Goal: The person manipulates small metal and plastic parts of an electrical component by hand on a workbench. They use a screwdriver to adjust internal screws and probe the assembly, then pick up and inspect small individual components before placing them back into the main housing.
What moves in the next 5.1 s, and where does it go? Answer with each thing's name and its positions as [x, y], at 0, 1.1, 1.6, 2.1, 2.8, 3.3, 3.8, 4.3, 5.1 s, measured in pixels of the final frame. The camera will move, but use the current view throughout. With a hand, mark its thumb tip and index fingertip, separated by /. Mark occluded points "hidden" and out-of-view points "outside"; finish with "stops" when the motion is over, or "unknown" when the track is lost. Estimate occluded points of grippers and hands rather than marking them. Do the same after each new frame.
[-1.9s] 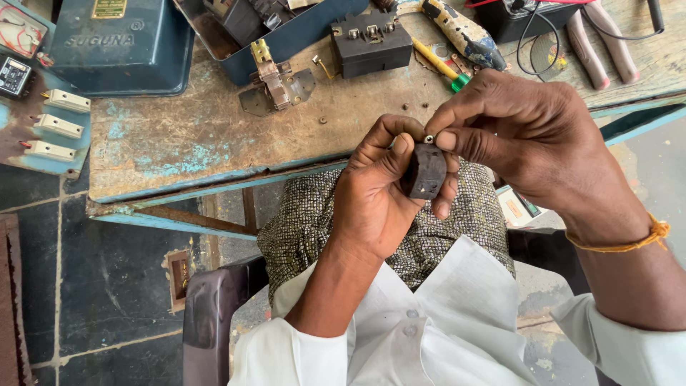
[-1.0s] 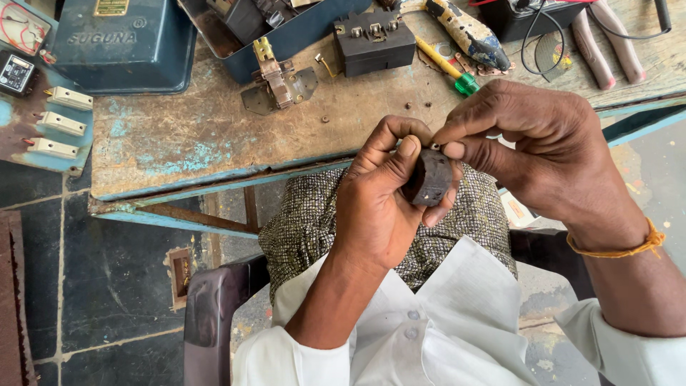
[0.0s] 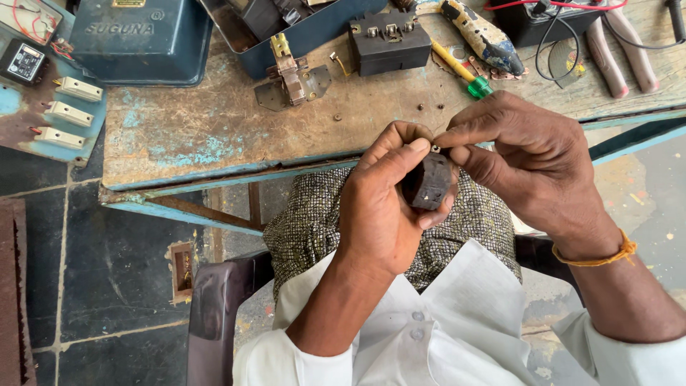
right hand: [455, 160]/[447, 143] [460, 142]/[452, 135] [465, 145]/[446, 144] [467, 158]/[455, 145] [459, 166]/[446, 152] [459, 163]/[449, 149] [459, 167]/[448, 149] stops

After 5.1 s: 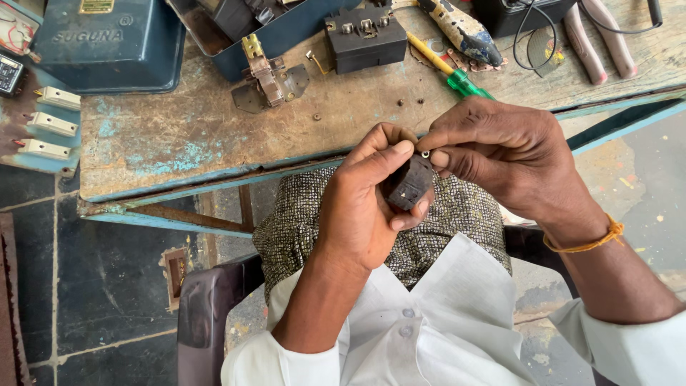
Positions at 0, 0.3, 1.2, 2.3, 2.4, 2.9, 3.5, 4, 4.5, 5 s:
dark plastic coil block: [408, 183] [408, 183] [408, 183] [407, 184] [406, 184] [382, 175] [368, 164] [370, 164] [373, 163] [376, 164]
tiny metal screw: [420, 102] [420, 102] [420, 102] [420, 102] [420, 102] [420, 102] [420, 102] [415, 102] [381, 141] [377, 134]
left hand: [401, 141]/[409, 149] [400, 143]/[407, 151] [401, 143]/[409, 148] [402, 147]/[412, 153] [399, 147]/[411, 151] [373, 142]/[382, 147] [356, 133]/[364, 138] [358, 133]/[366, 138] [358, 133]/[368, 134] [362, 134]/[371, 133]
right hand: [439, 163]/[428, 145] [438, 165]/[427, 145] [434, 161]/[430, 148] [431, 157]/[423, 134] [436, 153]/[428, 134] [483, 101]/[475, 89] [425, 101]/[422, 85] [427, 106]/[425, 96] [386, 151]/[390, 136] [384, 145]/[388, 131]

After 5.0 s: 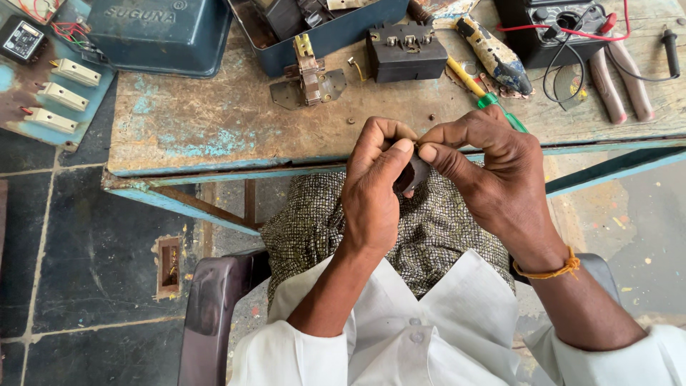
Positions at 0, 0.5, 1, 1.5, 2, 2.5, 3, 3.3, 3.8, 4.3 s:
dark plastic coil block: [412, 173] [416, 173] [400, 157] [402, 158] [405, 161] stops
tiny metal screw: [418, 144] [419, 147] [420, 150] [422, 152] [427, 155] [428, 155] stops
left hand: [403, 142]/[410, 142] [411, 145]/[415, 145] [410, 155]/[416, 152] [415, 162]/[417, 153] [417, 165]/[421, 154] [420, 165]/[423, 153] [424, 168]/[424, 152] [425, 172]/[426, 156] [424, 171]/[424, 155] [421, 169]/[426, 157]
right hand: [422, 155]/[426, 142] [424, 158]/[431, 145] [423, 161]/[434, 149] [425, 163]/[436, 150] [429, 160]/[442, 155] [428, 161]/[444, 157] [429, 162]/[444, 158] [433, 167]/[450, 159] [431, 167]/[447, 160] [432, 163]/[443, 151]

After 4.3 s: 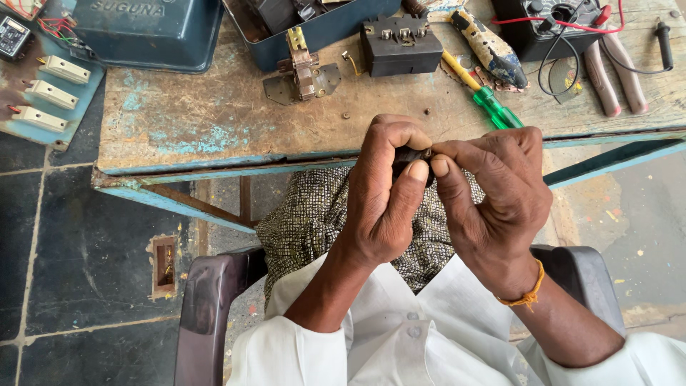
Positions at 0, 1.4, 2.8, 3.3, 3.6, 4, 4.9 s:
dark plastic coil block: [405, 159] [404, 160] [400, 156] [403, 153] [396, 150] [397, 148] [373, 127]
green and yellow screwdriver: [479, 92] [479, 92] [479, 92] [479, 92] [479, 92] [479, 92] [555, 144]
tiny metal screw: [429, 153] [427, 155] [422, 151] [424, 148] [416, 141] hidden hidden
left hand: [418, 164]/[422, 152] [418, 167]/[420, 155] [413, 162]/[418, 146] [414, 159]/[421, 141] [412, 151]/[416, 143] [383, 122]/[394, 121] [361, 102]/[373, 101]
right hand: [429, 158]/[440, 146] [432, 154]/[443, 151] [423, 159]/[437, 155] [426, 154]/[440, 150] [423, 147]/[430, 137] [437, 124]/[433, 115] [551, 168]/[557, 135]

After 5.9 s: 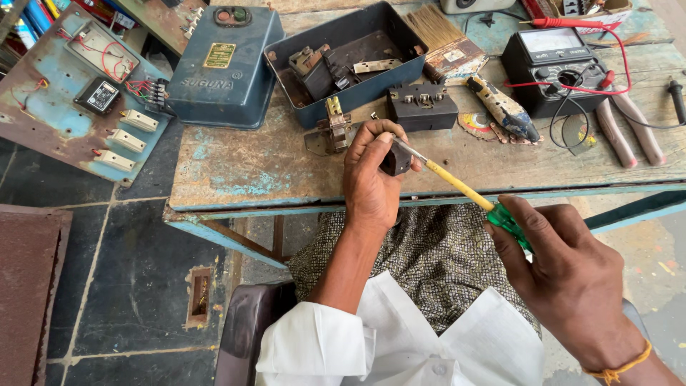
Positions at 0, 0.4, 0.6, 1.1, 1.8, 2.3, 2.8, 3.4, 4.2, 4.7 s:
green and yellow screwdriver: [492, 209] [493, 209] [492, 209] [508, 209] [506, 220] [505, 223] [512, 209] [500, 224] [511, 215] [509, 215]
left hand: [386, 137]/[395, 135] [386, 136]/[395, 133] [388, 138]/[395, 134] [397, 145]/[404, 141] [397, 151]/[409, 142] stops
right hand: [494, 231]/[506, 198] [496, 229]/[506, 197] [497, 228]/[505, 200] [510, 220]/[524, 199] [501, 242]/[523, 222] [506, 246]/[515, 231] [507, 229]/[522, 210] [486, 247]/[517, 215] [506, 233]/[524, 209] [498, 228]/[512, 209]

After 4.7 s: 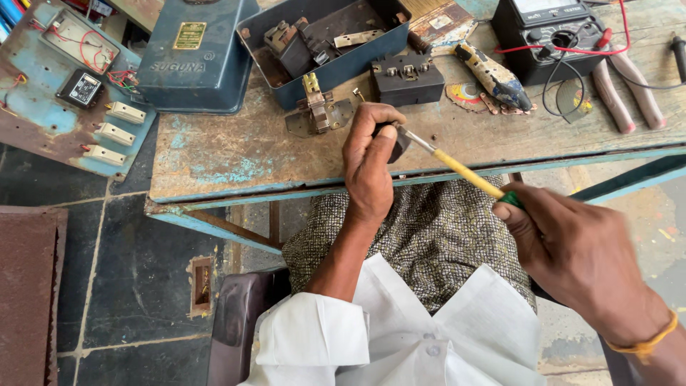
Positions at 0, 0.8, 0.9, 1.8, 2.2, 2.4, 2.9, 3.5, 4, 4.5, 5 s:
dark plastic coil block: [397, 144] [398, 143] [399, 144] [399, 145] [401, 145] [400, 146] [399, 145] [390, 151] [389, 157] [417, 149] [403, 162]
green and yellow screwdriver: [502, 196] [514, 178] [511, 184] [508, 187] [506, 193] [499, 189] [501, 193] [513, 127] [493, 118] stops
left hand: [388, 131]/[399, 123] [389, 133]/[401, 125] [388, 133]/[400, 123] [392, 135]/[402, 125] [395, 135]/[405, 127] [394, 136]/[403, 127] [393, 135]/[402, 127] [372, 148]/[391, 129] [367, 148]/[384, 116] [402, 146]/[421, 117] [418, 183]/[421, 143]
right hand: [493, 208]/[509, 187] [511, 193]/[533, 170] [501, 198]/[516, 175] [504, 203]/[511, 169] [498, 206]/[506, 187] [502, 206]/[498, 173] [494, 205]/[495, 183] [514, 145]/[521, 121] [437, 178]/[451, 132] [412, 181]/[428, 154] [447, 153]/[438, 151]

